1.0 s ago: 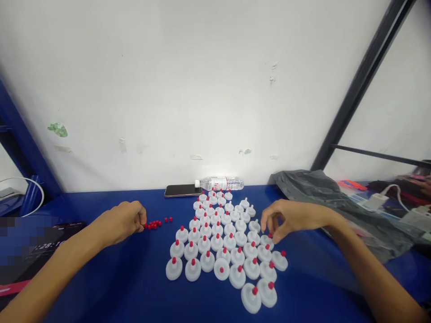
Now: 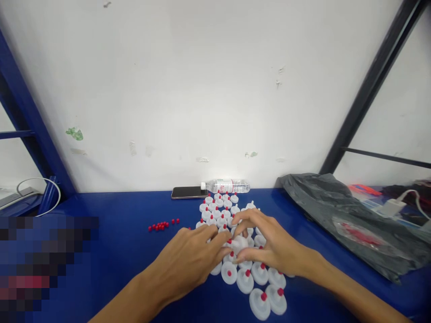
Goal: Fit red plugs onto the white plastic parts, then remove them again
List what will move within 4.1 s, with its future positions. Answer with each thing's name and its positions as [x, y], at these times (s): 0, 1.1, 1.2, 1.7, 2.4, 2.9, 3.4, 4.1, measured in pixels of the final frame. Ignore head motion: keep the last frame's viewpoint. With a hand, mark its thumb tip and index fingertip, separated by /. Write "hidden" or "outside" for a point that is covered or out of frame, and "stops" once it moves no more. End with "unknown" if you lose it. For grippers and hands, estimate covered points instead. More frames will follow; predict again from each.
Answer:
white plastic part: [239, 245] [259, 219] [263, 229] [285, 234] [271, 243] hidden hidden hidden
white plastic part: [273, 258] [273, 258] [273, 258] [273, 258] [273, 258] [272, 245] [247, 232] [237, 250]
small red plug: [276, 251] [276, 251] [276, 251] [276, 251] [276, 251] [274, 235] [243, 222] hidden
left hand: [227, 251]/[226, 242] [147, 213]/[150, 214] [144, 215]/[146, 218] [136, 221]/[142, 223] [140, 228]/[147, 227] [143, 226]/[147, 228] [185, 208]/[187, 211] [220, 253]/[223, 260]
right hand: [236, 263]/[231, 224] [257, 216]/[260, 219] [260, 223]/[266, 226] [282, 234]/[289, 233] [276, 243]/[274, 236] [273, 245]/[274, 242] [244, 231]/[241, 219] [234, 268]/[226, 247]

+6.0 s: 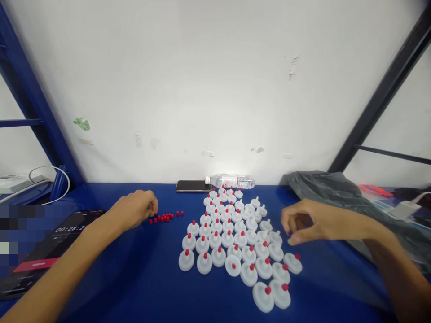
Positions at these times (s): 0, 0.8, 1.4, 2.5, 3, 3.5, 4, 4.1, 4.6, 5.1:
white plastic part: [293, 263] [288, 244] [249, 232] [270, 211] [269, 218] hidden hidden hidden hidden hidden
white plastic part: [262, 250] [262, 250] [262, 250] [262, 250] [262, 250] [266, 235] [259, 221] [257, 222] [246, 238] [243, 239]
small red plug: [298, 257] [290, 233] [239, 226] hidden hidden hidden hidden hidden hidden hidden
small red plug: [265, 243] [265, 243] [265, 243] [265, 243] [265, 243] [269, 226] [258, 217] [256, 217] [240, 229] hidden
left hand: [148, 213]/[154, 214] [158, 199]/[160, 202] [215, 224]/[222, 216] [158, 196]/[161, 198] [159, 204]/[159, 208] [161, 208]/[159, 213] [166, 205]/[159, 214] [166, 204]/[158, 215] [208, 219]/[215, 207] [219, 234]/[216, 241]
right hand: [293, 250]/[291, 242] [289, 241]/[286, 238] [244, 243]/[249, 223] [267, 206]/[271, 210] [266, 222]/[267, 224] [266, 235]/[267, 233] [257, 222]/[256, 220] [256, 223]/[256, 219] [245, 243]/[254, 230] [244, 245]/[248, 232]

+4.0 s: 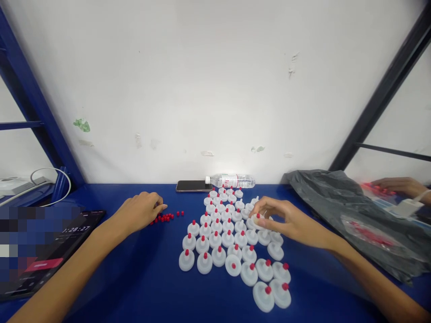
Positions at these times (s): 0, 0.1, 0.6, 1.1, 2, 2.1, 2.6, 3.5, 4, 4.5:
white plastic part: [259, 221] [257, 222] [246, 238] [243, 238] [262, 247] [261, 246] [262, 251] stops
white plastic part: [281, 273] [281, 273] [281, 273] [281, 273] [281, 273] [281, 273] [281, 273] [271, 230] [255, 241] [251, 244]
small red plug: [258, 216] [256, 216] [241, 229] hidden hidden hidden hidden hidden hidden hidden
small red plug: [286, 266] [286, 266] [286, 266] [286, 266] [286, 266] [286, 266] [286, 266] [281, 222] [245, 234] hidden
left hand: [166, 205]/[159, 214] [166, 204]/[158, 215] [208, 219]/[215, 207] [218, 234]/[216, 241] [175, 197]/[178, 196] [175, 198]/[175, 199] [171, 200]/[176, 202] [170, 204]/[170, 210] [210, 221]/[223, 212] [229, 245]/[235, 238]
right hand: [257, 222]/[256, 219] [256, 223]/[256, 218] [245, 242]/[254, 230] [244, 245]/[248, 231] [262, 248]/[262, 247] [262, 249]/[261, 249] [266, 250]/[260, 243] [279, 230]/[278, 234] [251, 244]/[242, 213] [245, 263]/[247, 239]

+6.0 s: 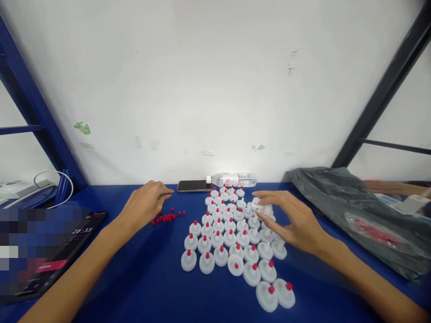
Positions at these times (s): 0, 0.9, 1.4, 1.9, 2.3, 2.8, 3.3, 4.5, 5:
white plastic part: [263, 209] [258, 213] [264, 219] [281, 258] [283, 268] stops
white plastic part: [267, 271] [267, 271] [267, 271] [267, 271] [267, 271] [269, 271] [256, 231] [250, 205] [254, 209]
small red plug: [271, 264] [271, 264] [271, 264] [271, 264] [271, 264] [272, 264] [256, 226] hidden hidden
left hand: [168, 195]/[173, 195] [165, 208]/[170, 211] [169, 202]/[170, 209] [174, 199]/[171, 205] [175, 199]/[172, 206] [167, 197]/[178, 195] [212, 220]/[219, 208] [184, 192]/[179, 210] [158, 197]/[160, 197]
right hand: [262, 215]/[260, 208] [261, 218]/[254, 208] [261, 220]/[260, 218] [271, 247]/[288, 253] [284, 266]/[284, 261] [273, 274]/[268, 269] [257, 234]/[255, 225] [249, 211]/[246, 200] [253, 208]/[251, 205]

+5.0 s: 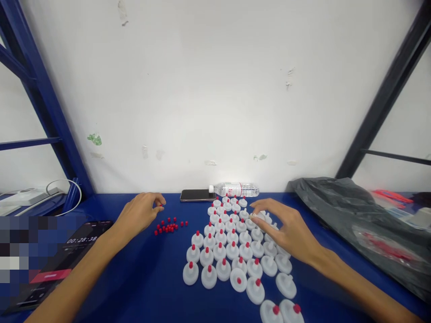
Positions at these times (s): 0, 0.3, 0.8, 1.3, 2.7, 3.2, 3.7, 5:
white plastic part: [257, 220] [261, 237] [273, 283] stops
white plastic part: [292, 313] [292, 313] [292, 313] [292, 313] [281, 269] [258, 245] [248, 259] [269, 204]
small red plug: [297, 309] [297, 309] [297, 309] [297, 309] [283, 255] [250, 241] hidden hidden
left hand: [162, 206]/[164, 206] [159, 209]/[162, 209] [158, 215]/[158, 217] [152, 220]/[157, 219] [182, 198]/[184, 199] [231, 249]/[233, 233] [229, 261]/[232, 267] [165, 201]/[168, 201]
right hand: [256, 218]/[254, 216] [258, 234]/[261, 238] [275, 283]/[269, 284] [277, 286]/[269, 287] [280, 270]/[277, 268] [250, 254]/[247, 226] [240, 281]/[229, 251] [268, 202]/[268, 203]

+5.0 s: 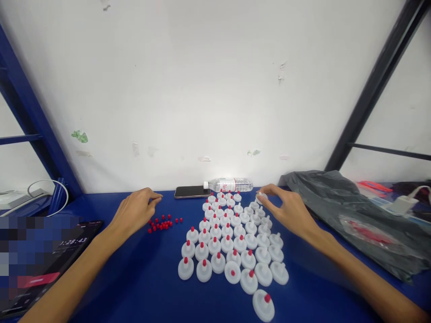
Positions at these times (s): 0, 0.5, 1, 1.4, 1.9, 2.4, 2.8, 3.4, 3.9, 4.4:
white plastic part: [262, 198] [270, 199] [265, 210] hidden hidden hidden hidden hidden hidden hidden
white plastic part: [240, 244] [240, 244] [240, 244] [240, 244] [241, 244] [239, 231] [242, 251] [249, 215] [240, 238] [242, 241]
small red plug: [241, 237] [241, 237] [241, 237] [241, 237] [242, 239] [241, 223] hidden hidden hidden hidden
left hand: [158, 199]/[161, 199] [157, 204]/[159, 206] [153, 212]/[158, 215] [153, 214]/[160, 215] [159, 211]/[160, 216] [176, 199]/[180, 195] [223, 250]/[233, 240] [165, 194]/[167, 196] [149, 206]/[150, 208] [144, 209]/[147, 211]
right hand: [261, 196]/[260, 197] [269, 196]/[268, 198] [264, 202]/[264, 206] [250, 217]/[247, 217] [242, 246]/[240, 242] [242, 229]/[240, 224] [237, 265]/[235, 232] [248, 218]/[245, 212] [241, 236]/[237, 235] [241, 236]/[240, 239]

